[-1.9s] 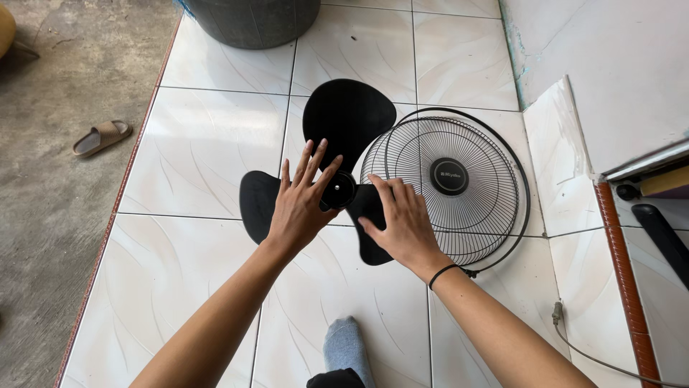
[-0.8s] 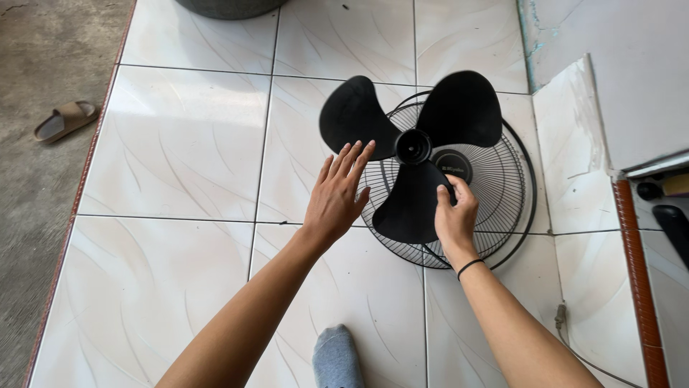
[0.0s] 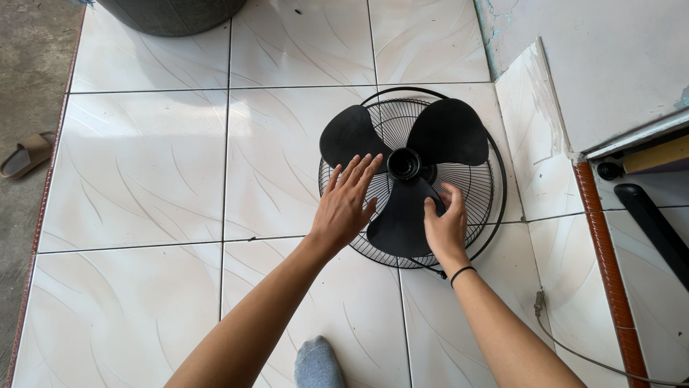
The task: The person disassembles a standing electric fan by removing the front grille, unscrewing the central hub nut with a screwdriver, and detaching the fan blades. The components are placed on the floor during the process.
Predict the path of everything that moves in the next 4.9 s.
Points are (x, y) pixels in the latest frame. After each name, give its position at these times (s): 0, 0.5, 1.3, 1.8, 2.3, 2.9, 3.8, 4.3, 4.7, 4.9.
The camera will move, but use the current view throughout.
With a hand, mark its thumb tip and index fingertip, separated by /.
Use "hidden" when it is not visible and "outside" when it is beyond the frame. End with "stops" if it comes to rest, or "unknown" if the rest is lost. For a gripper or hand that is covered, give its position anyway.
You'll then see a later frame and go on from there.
black three-blade fan propeller: (404, 165) (411, 201) stops
left hand: (375, 199)/(378, 155) (386, 203)/(390, 160) (416, 207)/(426, 163) (412, 227)/(419, 197) (387, 226)/(389, 195) (387, 231)/(389, 198) (477, 243)/(490, 205) outside outside unknown
right hand: (426, 197)/(442, 180) (406, 205)/(414, 172) (440, 209)/(464, 178) (453, 245)/(460, 223) (410, 263)/(416, 244) (417, 270)/(423, 244) (521, 281)/(537, 242) outside outside unknown

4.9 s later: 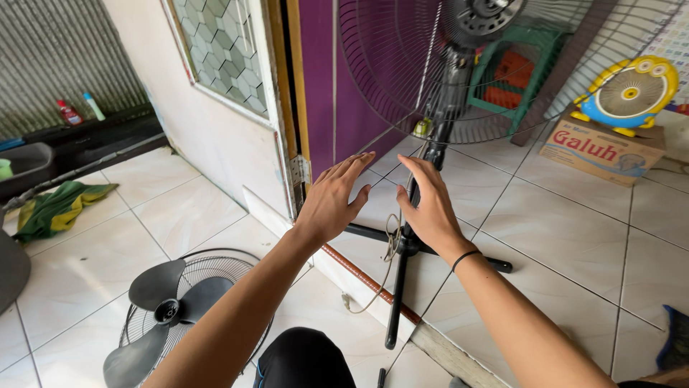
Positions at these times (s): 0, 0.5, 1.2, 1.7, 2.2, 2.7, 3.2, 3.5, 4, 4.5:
black plastic hub lock nut: (490, 4) (490, 4) (490, 4) (495, 23) (492, 25) stops
left hand: (368, 189)/(370, 155) (432, 138)/(439, 97) (479, 62)/outside (473, 40)/outside (465, 38)/outside (469, 54)/outside stops
right hand: (398, 188)/(399, 155) (472, 144)/(479, 105) (506, 65)/(535, 11) (485, 33)/outside (478, 31)/outside (479, 34)/outside (479, 35)/outside stops

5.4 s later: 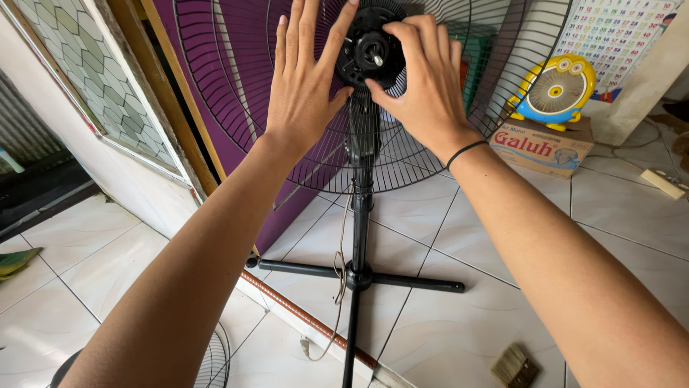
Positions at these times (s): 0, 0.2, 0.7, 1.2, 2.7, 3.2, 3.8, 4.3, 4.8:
left hand: (347, 87)/(352, 3) (349, 89)/(355, 3) (350, 89)/(369, 15) (349, 84)/(360, 7) (339, 78)/(361, 20) (343, 84)/(361, 27) (341, 85)/(363, 30) (344, 117)/(341, 53) (342, 109)/(346, 42)
right hand: (372, 85)/(386, 30) (359, 81)/(378, 33) (364, 76)/(370, 33) (351, 77)/(363, 33) (367, 92)/(349, 71) (366, 74)/(370, 31) (362, 70)/(383, 28) (363, 65)/(378, 18) (366, 72)/(379, 25)

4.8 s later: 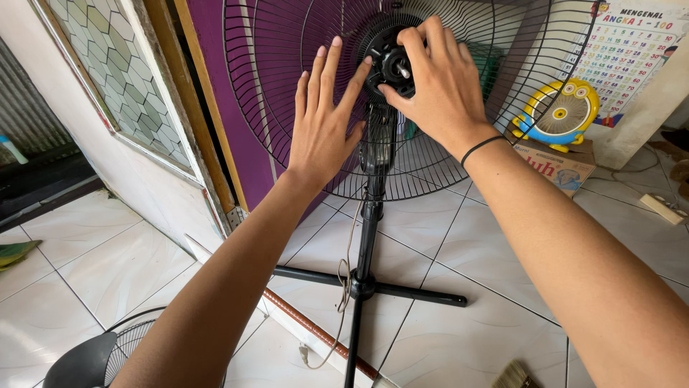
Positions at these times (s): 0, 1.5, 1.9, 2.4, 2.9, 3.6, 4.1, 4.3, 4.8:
left hand: (359, 122)/(369, 58) (372, 94)/(389, 37) (371, 96)/(393, 33) (375, 97)/(392, 39) (368, 108)/(383, 47) (369, 107)/(384, 44) (367, 109)/(382, 49) stops

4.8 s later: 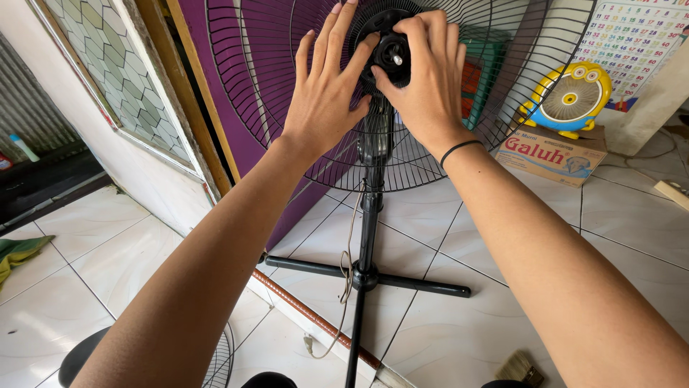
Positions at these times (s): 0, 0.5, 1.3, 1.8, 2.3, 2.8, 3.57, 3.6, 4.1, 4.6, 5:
left hand: (367, 98)/(375, 38) (366, 96)/(370, 39) (356, 92)/(373, 36) (358, 88)/(374, 30) (362, 89)/(377, 28) (362, 99)/(370, 42) (361, 104)/(368, 46) stops
right hand: (377, 72)/(396, 35) (373, 77)/(394, 23) (385, 79)/(394, 36) (381, 84)/(387, 35) (383, 84)/(388, 34) (376, 78)/(397, 20) (387, 82)/(386, 34) (389, 82)/(383, 36) (385, 86)/(389, 28) (378, 78)/(399, 22) (390, 83)/(384, 35)

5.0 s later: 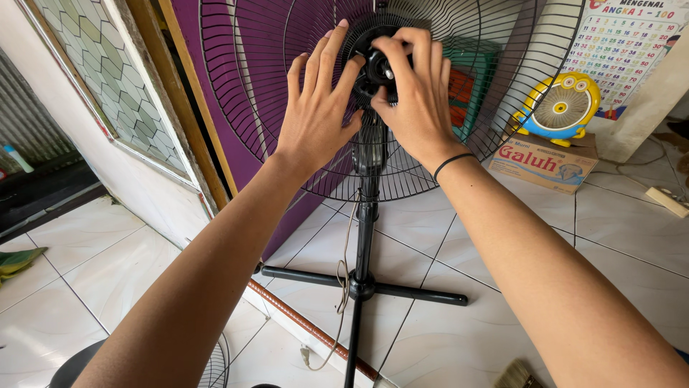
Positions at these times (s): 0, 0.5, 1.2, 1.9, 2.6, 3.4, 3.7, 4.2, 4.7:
right hand: (383, 93)/(377, 47) (370, 86)/(392, 48) (372, 91)/(390, 43) (370, 87)/(388, 37) (385, 90)/(371, 49) (378, 91)/(380, 46) (372, 87)/(387, 47) (381, 91)/(380, 48) (378, 93)/(384, 34)

